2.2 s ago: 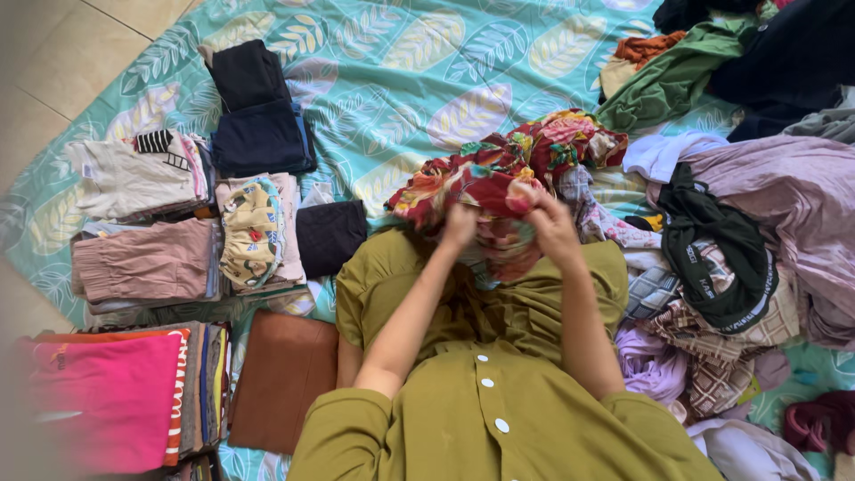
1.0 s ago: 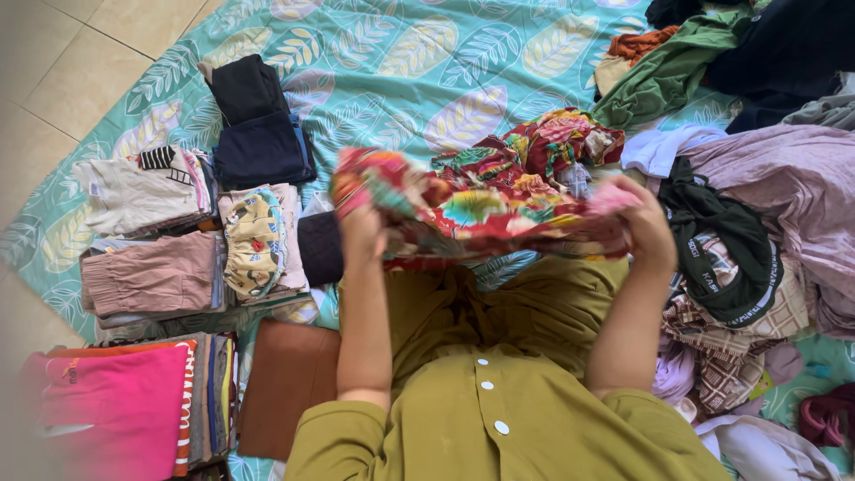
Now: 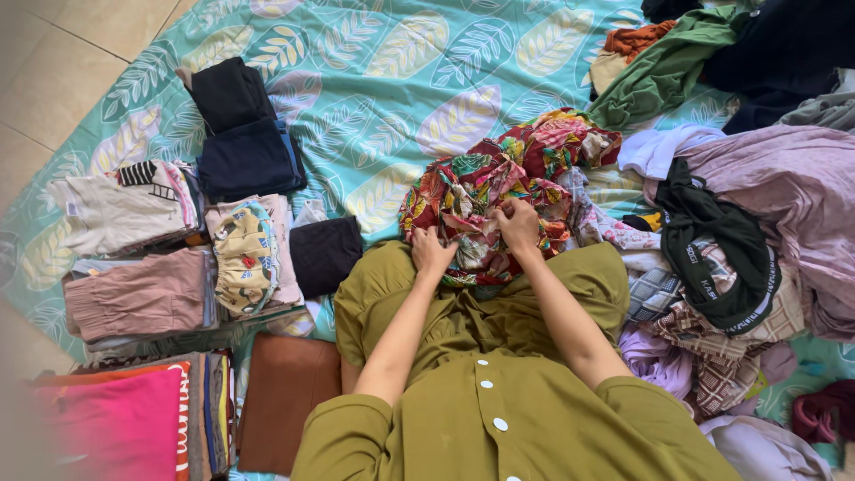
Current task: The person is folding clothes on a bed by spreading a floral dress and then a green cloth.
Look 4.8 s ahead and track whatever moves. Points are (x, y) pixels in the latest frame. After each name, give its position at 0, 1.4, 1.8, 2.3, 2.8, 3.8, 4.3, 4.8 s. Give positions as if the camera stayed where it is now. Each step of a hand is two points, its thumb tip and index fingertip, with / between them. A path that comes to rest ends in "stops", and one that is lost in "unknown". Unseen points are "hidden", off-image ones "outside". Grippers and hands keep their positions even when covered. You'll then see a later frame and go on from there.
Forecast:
red floral dress: (492, 195) (499, 184) (500, 182) (499, 182) (500, 179) (496, 176) (503, 177) (491, 173)
left hand: (452, 244)/(435, 230) (480, 203)/(478, 195) (481, 201)/(480, 194) (479, 199)/(478, 193) (480, 198)/(480, 192) (472, 192)/(475, 193) (481, 172)/(483, 173) (447, 123)/(449, 123)
right hand: (497, 210)/(504, 207) (493, 200)/(493, 196) (492, 195)/(491, 193) (492, 193)/(491, 191) (489, 194)/(487, 192) (486, 197)/(487, 178) (482, 221)/(491, 191) (494, 198)/(499, 191)

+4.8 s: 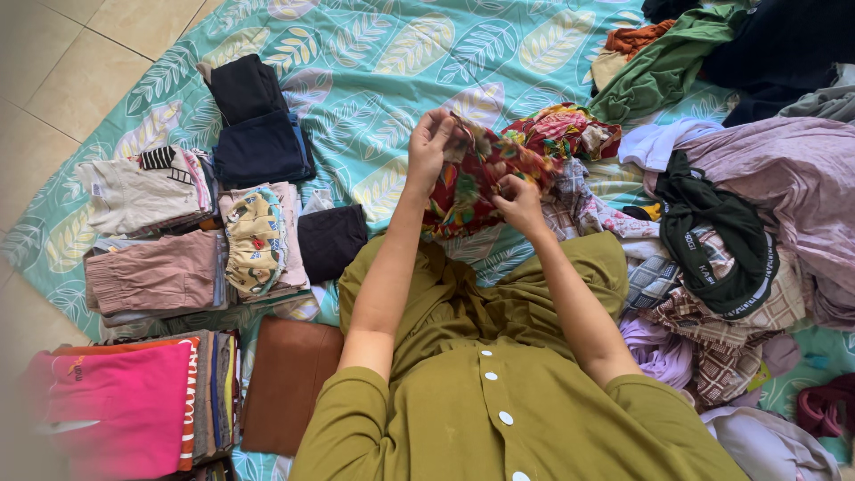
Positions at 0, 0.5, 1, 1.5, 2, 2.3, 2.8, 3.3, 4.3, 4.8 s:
left hand: (449, 120)/(451, 120) (418, 106)/(418, 105) (465, 147)/(464, 139) (491, 191)/(490, 187) (494, 198)/(493, 187) (491, 192)/(490, 187) (495, 186)/(494, 186) (494, 188)/(490, 190) (482, 186)/(483, 188) (483, 185)/(484, 189)
right hand: (495, 197)/(500, 190) (513, 197)/(512, 193) (505, 209)/(503, 197) (501, 199)/(501, 187) (500, 190)/(500, 187) (503, 189)/(504, 186) (501, 193)/(501, 188) stops

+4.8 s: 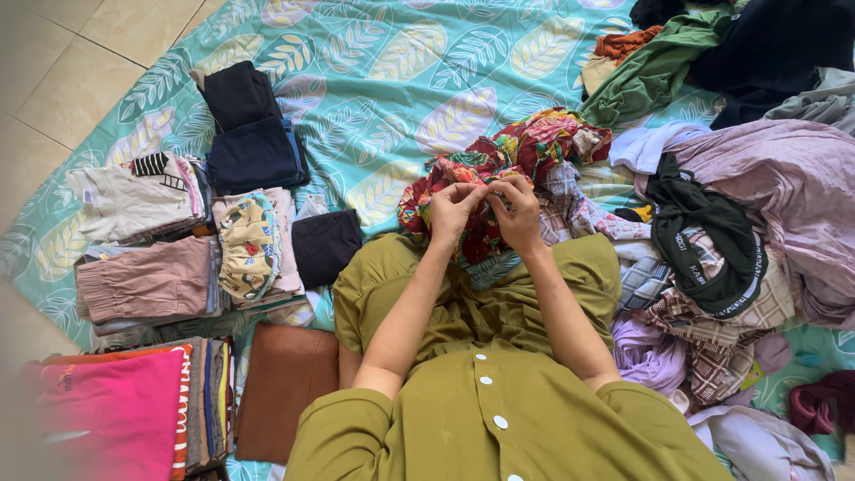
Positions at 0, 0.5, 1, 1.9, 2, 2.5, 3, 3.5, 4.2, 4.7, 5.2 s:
red floral dress: (492, 174) (491, 175) (490, 182) (494, 179) (494, 180) (508, 183) (500, 185) (499, 188) (488, 183) stops
left hand: (478, 185)/(479, 189) (474, 192)/(475, 191) (461, 191)/(462, 189) (363, 156)/(378, 142) (361, 154)/(376, 141) (475, 186)/(477, 182) (501, 173)/(509, 173) (496, 180)/(498, 180) (466, 192)/(461, 186) (476, 197)/(474, 186) (472, 195)/(470, 189)
right hand: (490, 195)/(491, 185) (488, 197)/(489, 191) (511, 186)/(510, 183) (609, 162)/(610, 160) (609, 162)/(611, 160) (591, 166)/(589, 163) (549, 194)/(550, 197) (508, 180)/(506, 180) (493, 191)/(494, 188) (491, 194)/(492, 190) (496, 188)/(498, 188)

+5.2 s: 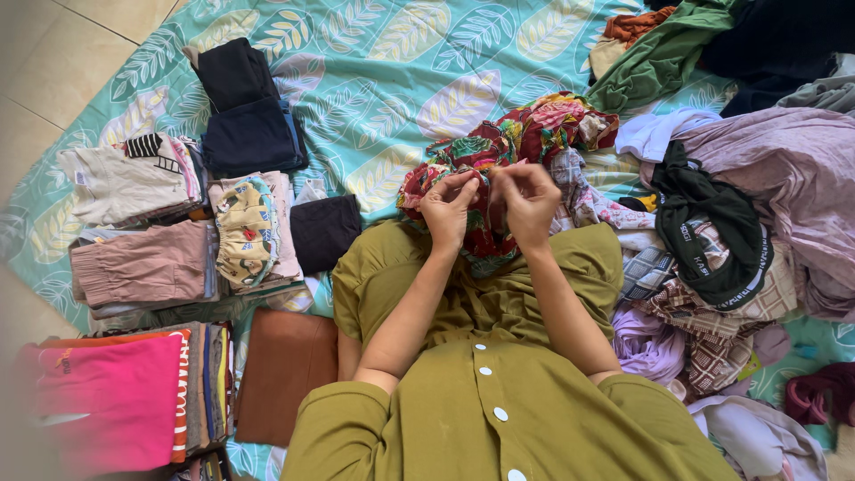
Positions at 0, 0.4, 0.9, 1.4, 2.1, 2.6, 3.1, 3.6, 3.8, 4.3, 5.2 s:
red floral dress: (492, 163) (492, 163) (492, 163) (494, 167) (493, 168) (493, 172) (484, 184) (485, 182) stops
left hand: (474, 180)/(472, 174) (478, 180)/(476, 173) (480, 186)/(481, 177) (481, 191)/(470, 180) (480, 194)/(467, 187) (478, 203)/(466, 198) (490, 277)/(490, 266) (478, 214)/(483, 212) (490, 213)/(495, 202) (498, 216)/(503, 211) (495, 206)/(500, 212)
right hand: (499, 173)/(502, 173) (491, 180)/(493, 178) (494, 181)/(492, 177) (485, 183)/(487, 183) (494, 186)/(496, 187) (494, 203)/(497, 199) (501, 214)/(505, 176) (497, 217)/(503, 213) (489, 225)/(499, 222) (490, 229)/(503, 227) (526, 220)/(538, 232)

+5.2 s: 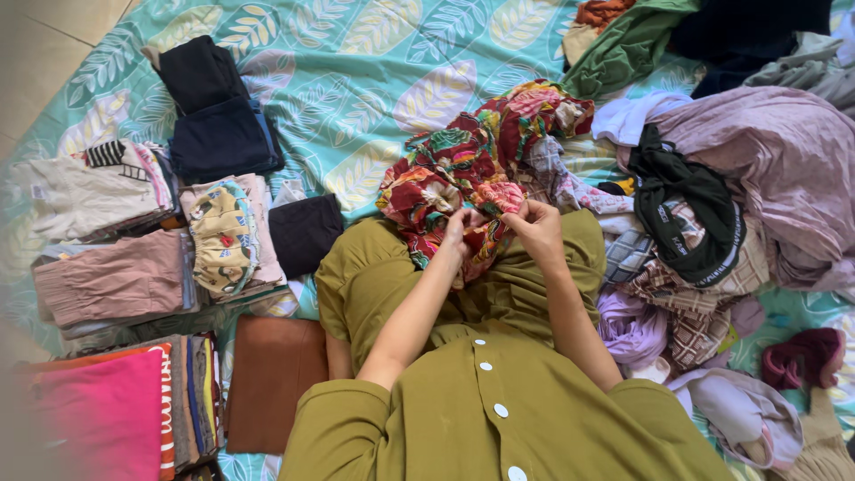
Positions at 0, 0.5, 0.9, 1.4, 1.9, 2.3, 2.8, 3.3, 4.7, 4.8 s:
red floral dress: (468, 174) (506, 167) (513, 181) (514, 187) (518, 184) (518, 180) (514, 178) (513, 177) (534, 194) (534, 193)
left hand: (474, 201)/(481, 206) (529, 181)/(545, 176) (561, 211)/(582, 204) (538, 217)/(545, 205) (536, 211)/(541, 197) (528, 194)/(541, 179) (519, 194)/(534, 177) (526, 191)/(531, 179) (511, 232)/(512, 227) (506, 226)/(507, 225)
right hand: (506, 214)/(519, 225) (573, 236)/(583, 224) (608, 209)/(618, 186) (570, 209)/(566, 195) (587, 195)/(579, 192) (587, 197)/(595, 169) (576, 212)/(586, 182) (574, 205)/(579, 199) (750, 219)/(748, 225) (748, 219)/(747, 225)

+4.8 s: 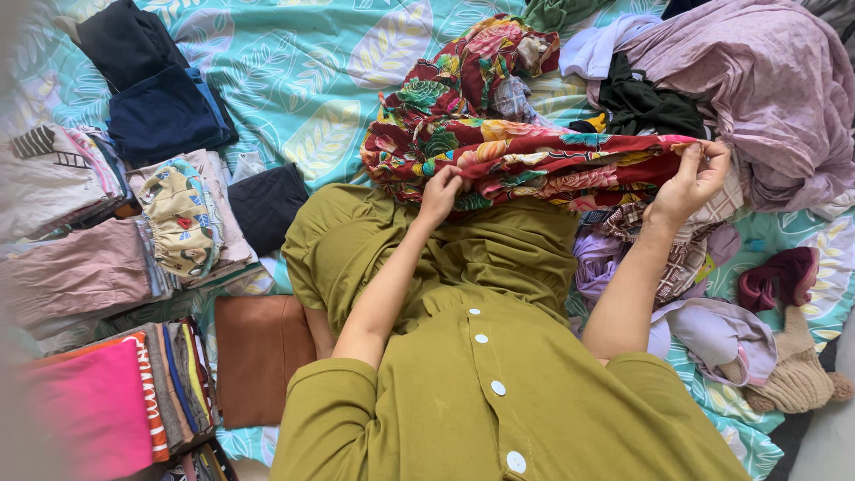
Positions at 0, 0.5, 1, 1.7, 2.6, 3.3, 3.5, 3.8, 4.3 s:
left hand: (459, 179)/(461, 177) (447, 161)/(455, 161) (443, 155)/(445, 163) (441, 150)/(443, 149) (483, 184)/(498, 168) (491, 178)/(501, 175) (479, 162)/(477, 161) (454, 126)/(454, 127) (468, 142)/(461, 132)
right hand: (695, 143)/(694, 149) (696, 143)/(693, 149) (691, 141)/(684, 148) (687, 143)/(682, 149) (695, 148)/(688, 155) (691, 136)/(683, 143) (693, 135)/(687, 141) (677, 128)/(671, 134) (673, 128)/(668, 133)

